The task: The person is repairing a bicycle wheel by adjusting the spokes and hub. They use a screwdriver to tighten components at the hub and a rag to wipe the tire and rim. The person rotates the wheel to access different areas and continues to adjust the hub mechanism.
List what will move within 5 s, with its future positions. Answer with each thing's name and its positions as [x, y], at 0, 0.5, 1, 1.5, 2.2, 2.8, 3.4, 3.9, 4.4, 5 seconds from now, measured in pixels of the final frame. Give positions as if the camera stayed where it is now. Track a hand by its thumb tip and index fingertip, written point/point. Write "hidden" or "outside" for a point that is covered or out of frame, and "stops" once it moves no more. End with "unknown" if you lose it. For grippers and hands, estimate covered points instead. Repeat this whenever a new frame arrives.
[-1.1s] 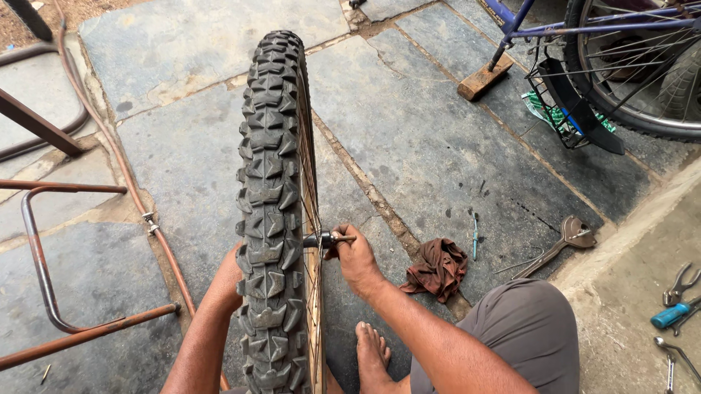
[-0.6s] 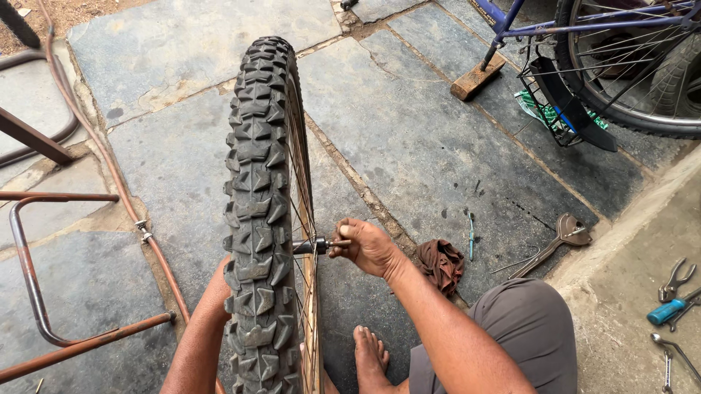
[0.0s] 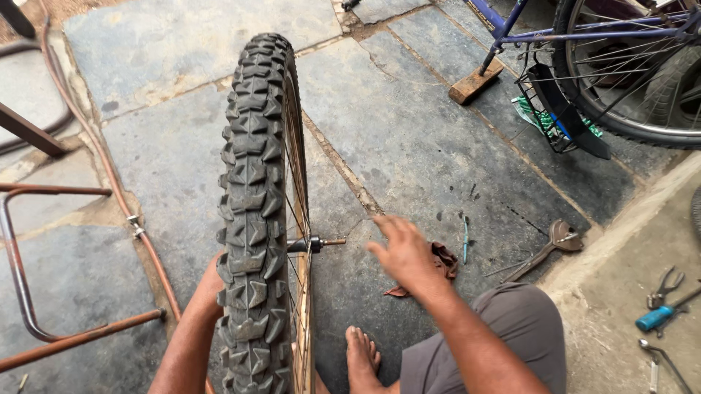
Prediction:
bicycle wheel with knobby tire and rusty rim: [268, 239] [275, 242] [272, 242] [260, 234] [309, 219] [351, 207] [361, 212] [353, 236] [336, 283] [337, 303]
long offset ring spanner: [668, 361] [668, 361] [668, 361] [668, 361] [668, 361] [668, 361] [668, 361] outside [444, 67] [259, 298]
flat open-end spanner: [674, 320] [674, 320] [674, 320] [674, 320] [674, 320] [685, 347] outside [655, 373] [471, 116] [407, 91]
left hand: [254, 254]/[259, 242] [264, 257]/[263, 248] [261, 256]/[262, 257] [267, 251]/[268, 246] [455, 259]/[447, 247] [451, 243]/[440, 228] [465, 241]/[453, 222] [419, 174]/[401, 143] [281, 149]/[300, 129] [264, 292]/[258, 289]
right hand: [367, 245]/[377, 219] [325, 253]/[330, 245] [325, 251]/[334, 251] [331, 263]/[336, 236] [591, 393]/[597, 386] [647, 360]/[645, 354] [680, 393]/outside [662, 390]/outside [470, 105]/[490, 79] [341, 97]/[331, 62]

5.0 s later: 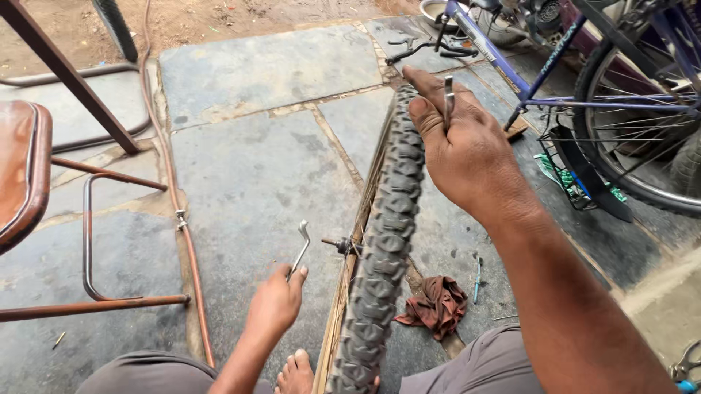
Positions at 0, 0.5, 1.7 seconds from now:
bicycle wheel with knobby tire and rusty rim: [375, 250] [375, 243] [291, 232]
long offset ring spanner: [294, 266] [287, 287] [306, 284]
flat open-end spanner: [448, 104] [465, 93] [411, 289]
left hand: [297, 263]/[291, 262] [299, 280]/[302, 254] [331, 296]/[339, 306]
right hand: [406, 97]/[399, 76] [414, 101]/[406, 98] [399, 289]/[393, 281]

